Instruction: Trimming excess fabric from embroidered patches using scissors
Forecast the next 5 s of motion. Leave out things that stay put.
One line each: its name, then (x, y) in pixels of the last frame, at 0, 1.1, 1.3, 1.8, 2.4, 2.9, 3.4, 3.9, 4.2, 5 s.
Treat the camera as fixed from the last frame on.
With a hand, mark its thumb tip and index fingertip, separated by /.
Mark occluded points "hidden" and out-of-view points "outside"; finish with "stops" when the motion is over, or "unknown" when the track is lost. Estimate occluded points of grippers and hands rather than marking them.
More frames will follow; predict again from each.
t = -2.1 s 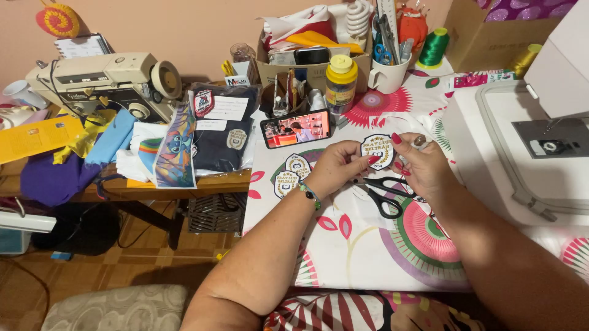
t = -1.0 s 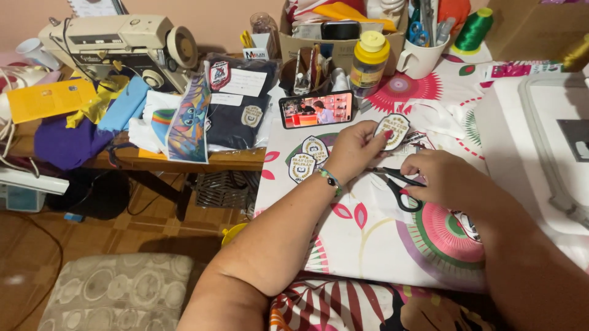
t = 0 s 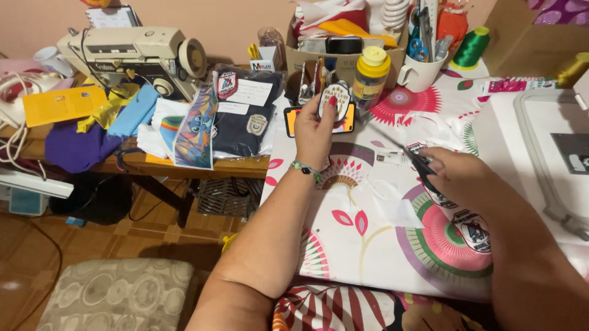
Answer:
white and gold embroidered patch: (335, 101) (345, 110) (345, 111) (346, 111) (345, 111) (345, 112) (344, 112) (349, 111) stops
black-handled scissors: (410, 154) (387, 156) stops
left hand: (330, 104)/(335, 94) (343, 107)/(344, 99) (343, 108)/(344, 100) (348, 110)/(346, 104) (349, 109)/(347, 102) (347, 112)/(346, 106) (347, 111)/(346, 108) (344, 107)/(349, 106) stops
right hand: (437, 176)/(422, 155) (397, 180)/(388, 168) stops

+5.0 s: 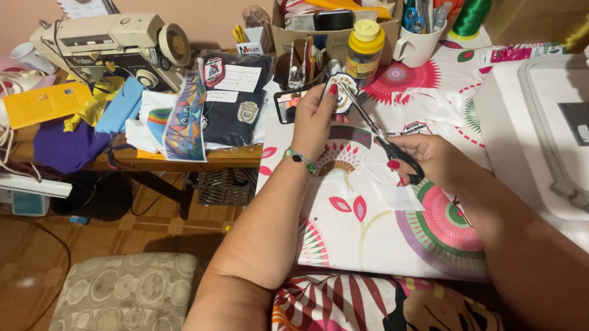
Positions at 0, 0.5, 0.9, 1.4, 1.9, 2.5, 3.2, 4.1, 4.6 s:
white and gold embroidered patch: (341, 92) (342, 93) (343, 92) (343, 91) (344, 91) (344, 91) (343, 90) (364, 99) (369, 105)
black-handled scissors: (381, 139) (382, 138) (384, 138) (385, 137) (386, 137) (384, 138) (396, 164) (378, 194) (378, 194)
left hand: (332, 89)/(340, 88) (336, 92)/(343, 89) (335, 88)/(341, 97) (333, 87)/(339, 98) (334, 87)/(340, 96) (338, 87)/(346, 88) (334, 88)/(340, 97) (370, 112)/(366, 100) (371, 115)/(366, 104)
right hand: (393, 166)/(386, 148) (393, 166)/(386, 146) (394, 165)/(386, 145) (398, 165)/(392, 144) (396, 167)/(392, 145) (396, 162)/(385, 148) (409, 186)/(389, 159) (392, 151)/(385, 137) (392, 157)/(384, 141)

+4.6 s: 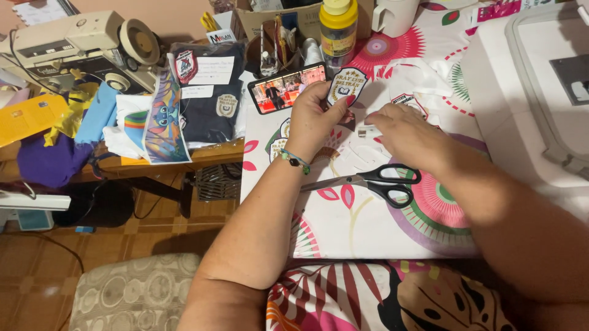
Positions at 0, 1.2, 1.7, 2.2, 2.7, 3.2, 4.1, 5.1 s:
white and gold embroidered patch: (347, 87) (367, 105) (368, 109) (368, 109) (366, 113) (373, 110) (383, 117) (385, 126)
small white lighter: (370, 131) (386, 119) (386, 119) (389, 115) (409, 104) (418, 101) (427, 97) (418, 104)
left hand: (350, 98)/(343, 86) (367, 113)/(368, 107) (366, 117)/(376, 112) (366, 118)/(374, 108) (374, 115)/(371, 111) (347, 94)/(366, 104) (385, 131)/(382, 131) (389, 143)/(386, 137)
right hand: (379, 139)/(369, 123) (384, 100)/(375, 124) (394, 106)/(378, 126) (395, 87)/(380, 118) (385, 107)/(390, 105) (391, 101)/(396, 102) (398, 100)/(402, 108) (388, 108)/(396, 109)

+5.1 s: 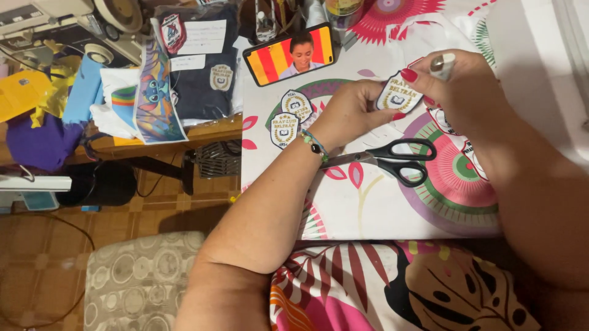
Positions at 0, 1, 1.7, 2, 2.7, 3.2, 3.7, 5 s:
white and gold embroidered patch: (400, 94) (256, 101) (268, 115) stops
white and gold embroidered patch: (283, 131) (283, 131) (284, 126) (294, 117) (375, 88) (371, 79) (347, 64) (348, 58)
black-handled scissors: (375, 156) (375, 156) (375, 156) (375, 156) (375, 156) (375, 156) (371, 159) (382, 104)
small white lighter: (442, 66) (423, 83) (421, 90) (419, 87) (432, 72) (409, 98) (388, 122) hidden
left hand: (402, 113)/(399, 107) (249, 101)/(243, 108) (301, 139)/(277, 116) (304, 127)/(293, 114) (390, 100)/(382, 94) (377, 90)/(369, 84) (346, 65)/(352, 65) (345, 65)/(345, 55)
right hand: (404, 72)/(413, 73) (392, 82)/(394, 80) (392, 98)/(391, 88) (392, 97)/(390, 89) (400, 79)/(402, 78) (402, 80)/(397, 91) (395, 159)/(404, 148) (398, 150)/(371, 123)

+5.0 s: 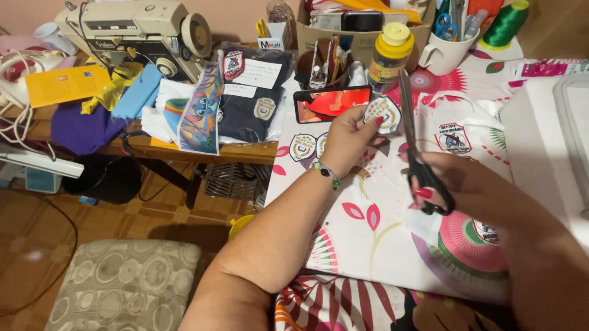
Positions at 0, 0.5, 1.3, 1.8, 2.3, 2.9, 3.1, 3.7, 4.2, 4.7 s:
white and gold embroidered patch: (382, 115) (365, 97) (367, 98) (370, 99) (425, 143) (449, 189) (449, 188) (447, 188) (447, 191) (454, 205)
black-handled scissors: (413, 156) (392, 158) (395, 157) (394, 158) (437, 210) (459, 262) (462, 262) (463, 263) (460, 262) (473, 255)
left hand: (382, 120)/(383, 111) (360, 105)/(364, 94) (362, 105)/(367, 94) (365, 107)/(370, 105) (415, 153)/(423, 146) (440, 195)/(452, 191) (435, 192)/(452, 188) (436, 192)/(451, 183) (441, 197)/(453, 193) (447, 210)/(461, 200)
right hand: (426, 195)/(402, 170) (396, 183)/(396, 187) (406, 174)/(385, 171) (401, 180)/(400, 184) (440, 250)/(430, 241) (457, 296)/(444, 265) (462, 294)/(448, 271) (480, 303)/(448, 271) (454, 293)/(452, 288) (464, 290)/(453, 261)

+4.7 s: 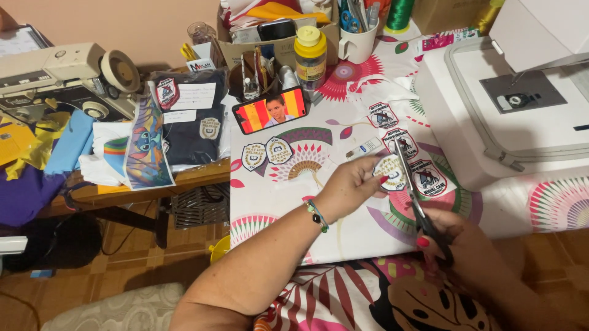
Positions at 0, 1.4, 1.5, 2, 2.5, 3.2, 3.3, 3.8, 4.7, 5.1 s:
white and gold embroidered patch: (391, 172) (371, 162) (371, 161) (371, 164) (373, 166) (372, 165) (372, 165) (370, 166) (376, 166) (376, 165)
black-handled scissors: (418, 211) (410, 220) (410, 220) (411, 220) (412, 222) (409, 220) (411, 221) (409, 220) (406, 221) (410, 222)
left hand: (387, 178)/(396, 167) (372, 162)/(376, 153) (371, 162)/(376, 151) (373, 163)/(376, 160) (372, 163)/(381, 162) (371, 163)/(378, 162) (370, 163)/(379, 159) (368, 161)/(376, 155) (373, 165)/(384, 162) (373, 164)/(384, 155)
right hand: (417, 242)/(403, 220) (418, 250)/(404, 225) (417, 251)/(406, 225) (417, 248)/(404, 225) (413, 253)/(404, 225) (419, 252)/(414, 249) (415, 247)/(399, 227) (411, 251)/(403, 234) (429, 252)/(395, 232) (411, 252)/(401, 230)

